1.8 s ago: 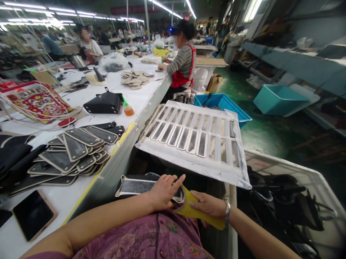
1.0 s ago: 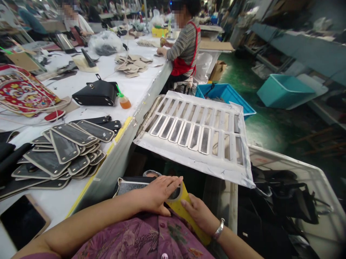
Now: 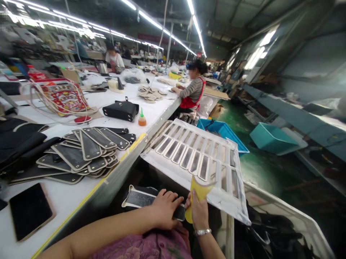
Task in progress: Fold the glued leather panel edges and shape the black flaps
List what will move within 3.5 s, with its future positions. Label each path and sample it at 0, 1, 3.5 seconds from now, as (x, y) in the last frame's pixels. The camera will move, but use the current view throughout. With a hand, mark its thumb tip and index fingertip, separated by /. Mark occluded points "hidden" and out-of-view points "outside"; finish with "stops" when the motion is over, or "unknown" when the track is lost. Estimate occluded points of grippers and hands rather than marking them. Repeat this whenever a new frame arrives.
yellow plastic scraper tool: (197, 196) (137, 177) (135, 179)
black leather bag with grey glued base: (154, 202) (147, 197) hidden
left hand: (182, 227)/(184, 198) (113, 180)/(135, 179) unknown
right hand: (194, 189)/(194, 195) (125, 172)/(133, 175) (122, 182)/(129, 180)

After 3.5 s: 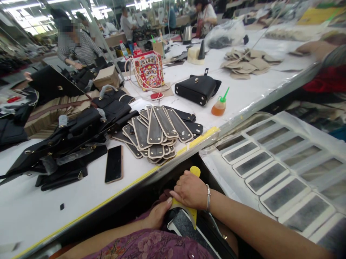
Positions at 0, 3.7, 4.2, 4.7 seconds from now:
yellow plastic scraper tool: (188, 200) (164, 255) (153, 239) (153, 232)
right hand: (171, 195)/(179, 194) (166, 249)/(168, 257) (157, 238)/(161, 234) (157, 233)/(160, 229)

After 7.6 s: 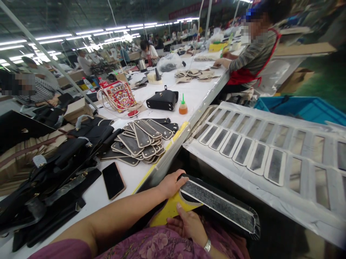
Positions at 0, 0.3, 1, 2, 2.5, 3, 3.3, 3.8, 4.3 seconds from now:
yellow plastic scraper tool: (171, 209) (178, 210) (277, 246) (186, 200) (181, 205) (176, 209) (180, 213) (192, 180) hidden
black leather bag with grey glued base: (218, 206) (221, 210) (211, 209) (214, 208) (212, 210) (217, 210) (221, 214) (215, 213) (203, 203)
left hand: (187, 179)/(187, 176) (192, 178)/(185, 178) (180, 195)/(178, 175) (180, 159)/(191, 169) (194, 187)/(194, 179) (200, 188)/(192, 180) (204, 182)/(195, 180) (166, 189)/(172, 179) (169, 188)/(173, 176)
right hand: (172, 204)/(176, 212) (176, 202)/(182, 210) (286, 238)/(268, 224) (176, 196)/(179, 194) unknown

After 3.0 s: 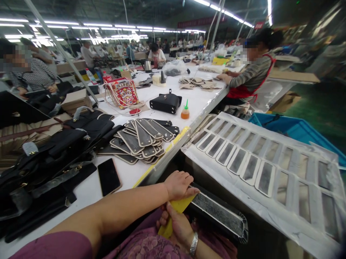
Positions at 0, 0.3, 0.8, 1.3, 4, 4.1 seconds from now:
yellow plastic scraper tool: (176, 210) (180, 214) (197, 182) hidden hidden (172, 165)
black leather bag with grey glued base: (215, 214) (219, 218) (214, 216) (203, 206) (205, 209) (202, 205)
left hand: (200, 191)/(192, 183) (205, 186)/(195, 183) (166, 189)/(172, 180) (169, 189)/(173, 177) (167, 194)/(175, 176) (166, 194)/(175, 178)
right hand: (167, 200)/(165, 208) (172, 204)/(171, 209) (186, 177)/(184, 182) unknown

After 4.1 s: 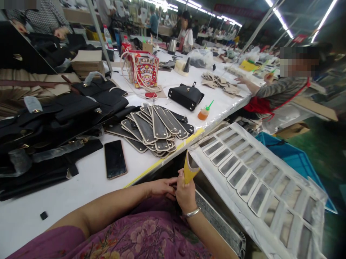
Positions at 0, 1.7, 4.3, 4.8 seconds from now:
yellow plastic scraper tool: (189, 170) (269, 233) hidden (257, 223)
black leather bag with grey glued base: (214, 219) (218, 224) hidden (224, 234)
black leather panel with white tabs: hidden hidden (143, 130) (168, 154)
left hand: (176, 197)/(185, 181) (197, 185)/(196, 185) (143, 113)/(140, 115) unknown
right hand: (179, 174)/(178, 173) (265, 235)/(263, 235) unknown

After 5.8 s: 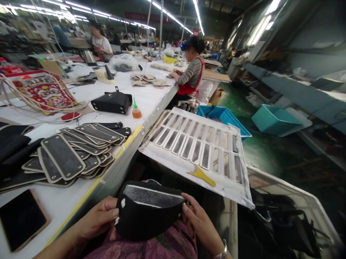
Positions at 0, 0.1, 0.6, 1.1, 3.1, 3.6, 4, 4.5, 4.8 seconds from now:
black leather panel with white tabs: (149, 219) (151, 219) (154, 198) (155, 197) (142, 193) (146, 192) (151, 194) (152, 198) (154, 198)
left hand: (120, 209)/(119, 224) (122, 202)/(121, 216) (126, 195)/(124, 200) (128, 193)/(124, 199) (120, 189)/(112, 193) (121, 190)/(113, 193) (122, 188)/(115, 192) (170, 212)/(174, 187) (180, 216)/(184, 195)
right hand: (182, 205)/(179, 200) (182, 208)/(181, 208) (186, 199)/(189, 208) (186, 199)/(190, 207) unknown

